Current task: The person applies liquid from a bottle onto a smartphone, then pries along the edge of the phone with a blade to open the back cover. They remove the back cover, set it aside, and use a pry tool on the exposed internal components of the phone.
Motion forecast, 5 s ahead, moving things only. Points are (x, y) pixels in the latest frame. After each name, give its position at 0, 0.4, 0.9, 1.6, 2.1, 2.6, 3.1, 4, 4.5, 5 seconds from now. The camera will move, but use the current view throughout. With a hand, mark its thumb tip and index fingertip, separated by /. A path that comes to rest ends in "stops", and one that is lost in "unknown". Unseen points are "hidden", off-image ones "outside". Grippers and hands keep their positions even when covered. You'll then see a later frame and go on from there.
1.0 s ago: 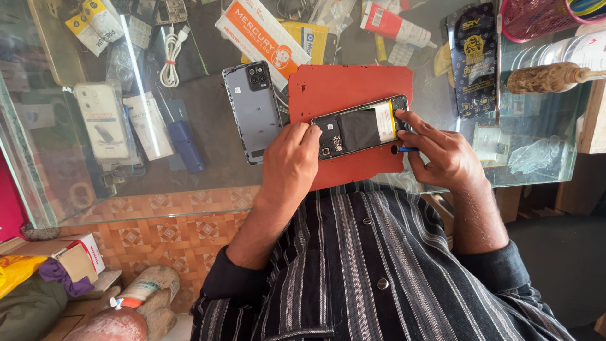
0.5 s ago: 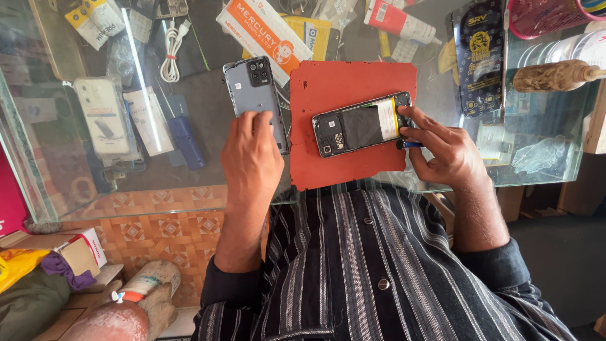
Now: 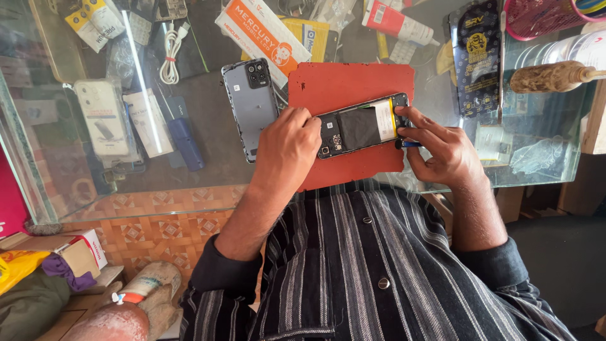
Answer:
opened smartphone with exposed battery: (361, 125) (359, 124) (359, 126) (362, 126) (367, 120) (362, 115) (360, 104) (352, 113) (358, 110) (359, 110)
blue pry tool: (409, 144) (409, 143) (408, 142) (419, 135) (426, 125) (421, 125) (425, 94) (436, 107) (343, 134) (328, 146)
left hand: (315, 134)/(311, 133) (311, 129)/(310, 127) (306, 128)/(306, 123) (296, 147)/(284, 122) (327, 138)/(324, 119) (319, 121)/(316, 103) (305, 110)/(303, 83) (302, 141)/(305, 111) (321, 139)/(301, 110) (322, 141)/(300, 104)
right hand: (417, 145)/(405, 132) (415, 144)/(404, 131) (414, 145)/(402, 130) (402, 148)/(405, 111) (404, 135)/(405, 105) (406, 123)/(399, 107) (406, 101)/(402, 90) (421, 112)/(446, 95) (337, 142)/(360, 131) (325, 157)/(323, 152)

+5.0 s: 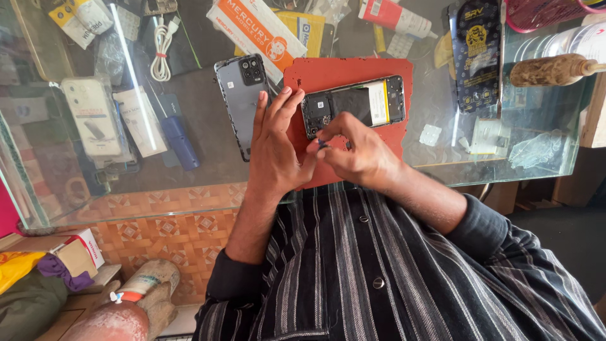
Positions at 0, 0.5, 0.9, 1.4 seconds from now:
opened smartphone with exposed battery: (353, 107) (356, 103) (359, 101) (360, 96)
blue pry tool: (323, 144) (326, 135) (329, 127) (336, 128)
left hand: (317, 138)/(294, 101) (320, 135)/(297, 99) (322, 133)/(301, 96) (323, 127)/(307, 94)
right hand: (320, 155)/(318, 150) (330, 145)/(334, 139) (330, 139)/(340, 126) (340, 132)/(346, 123)

